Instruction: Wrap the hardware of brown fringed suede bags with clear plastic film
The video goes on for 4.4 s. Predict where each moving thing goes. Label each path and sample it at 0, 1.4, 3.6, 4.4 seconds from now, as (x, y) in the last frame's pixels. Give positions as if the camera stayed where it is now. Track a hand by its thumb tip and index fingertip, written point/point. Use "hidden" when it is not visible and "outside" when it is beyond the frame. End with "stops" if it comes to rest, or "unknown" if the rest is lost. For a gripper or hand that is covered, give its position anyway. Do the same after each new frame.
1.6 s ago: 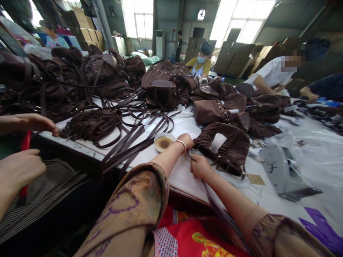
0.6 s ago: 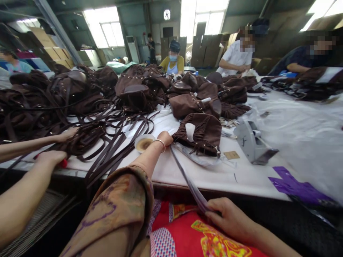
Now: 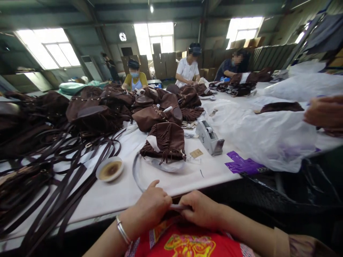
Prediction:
plastic-wrapped bag strap: (174, 207) (168, 188) (181, 187) (189, 184)
left hand: (170, 209)/(167, 212) (155, 196)/(157, 185) (174, 190)/(175, 181) (185, 186)/(184, 188)
right hand: (186, 214)/(185, 221) (186, 184)/(186, 185) (194, 172)/(193, 176) (194, 181)/(194, 183)

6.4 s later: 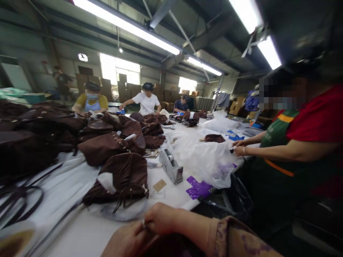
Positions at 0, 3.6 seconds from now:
right hand: (150, 227)/(149, 229) (151, 219)/(152, 223)

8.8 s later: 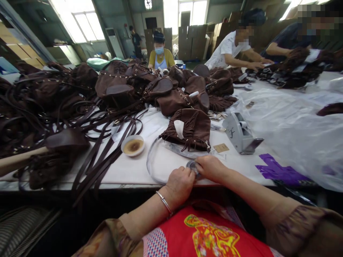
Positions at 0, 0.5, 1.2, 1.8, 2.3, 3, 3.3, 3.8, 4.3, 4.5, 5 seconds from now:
plastic-wrapped bag strap: (193, 168) (186, 165) (175, 164) (178, 165) (180, 169) (179, 170) (179, 170) (181, 168) (176, 166) (174, 168) (174, 164)
left hand: (192, 178)/(193, 178) (185, 177)/(186, 176) (177, 176)/(177, 176) (179, 176)/(177, 174) (160, 142)/(159, 142) (159, 139)/(158, 141) (160, 136)/(159, 136) (179, 177)/(178, 172) (176, 176)/(173, 175) (176, 180)/(171, 177) (173, 171)/(175, 172)
right hand: (198, 165)/(200, 166) (188, 164)/(192, 166) (178, 162)/(181, 164) (182, 162)/(184, 164) (182, 164)/(184, 165) (183, 165)/(183, 166) (183, 165)/(183, 166) (181, 166)/(184, 167) (175, 165)/(181, 163) (175, 164)/(179, 166) (184, 164)/(184, 162)

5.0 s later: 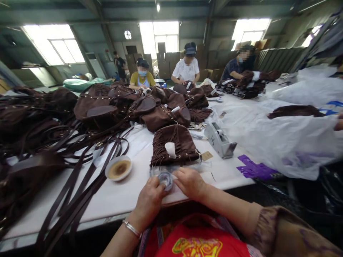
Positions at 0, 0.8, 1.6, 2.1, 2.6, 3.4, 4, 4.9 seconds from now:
brown fringed suede bag: (174, 146) (164, 146) stops
plastic-wrapped bag strap: (165, 181) (174, 175) (175, 176) (174, 175) (174, 174) (176, 174) (176, 171) (164, 162)
small brown cardboard strip: hidden hidden hidden hidden hidden (211, 154) (207, 156) (171, 167)
left hand: (165, 190)/(167, 189) (174, 182)/(177, 180) (173, 183)/(175, 181) (173, 183)/(176, 181) (174, 182)/(176, 182) (177, 181)/(179, 179) (177, 178)/(179, 180) (160, 164)/(162, 166)
right hand: (175, 180)/(175, 177) (193, 144)/(190, 143) (191, 137)/(194, 136) unknown

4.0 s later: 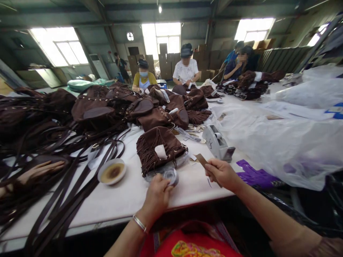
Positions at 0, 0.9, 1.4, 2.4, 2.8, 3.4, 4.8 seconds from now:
plastic-wrapped bag strap: (170, 176) (157, 168) (161, 169) (169, 184) (169, 184) (171, 185) (175, 196)
small brown cardboard strip: (203, 161) (164, 173) (168, 182) (180, 204) (183, 204) (177, 192) (173, 190)
left hand: (170, 185)/(173, 186) (151, 171)/(155, 172) (158, 174)/(161, 179) (174, 190)/(168, 183) (170, 196)/(173, 193) (171, 195)/(171, 199) (179, 204)/(179, 205)
right hand: (206, 164)/(208, 173) (169, 175)/(171, 181) (165, 172)/(166, 180) (174, 184)/(170, 187) (175, 183)/(170, 185) (178, 197)/(179, 203) (177, 193)/(173, 179)

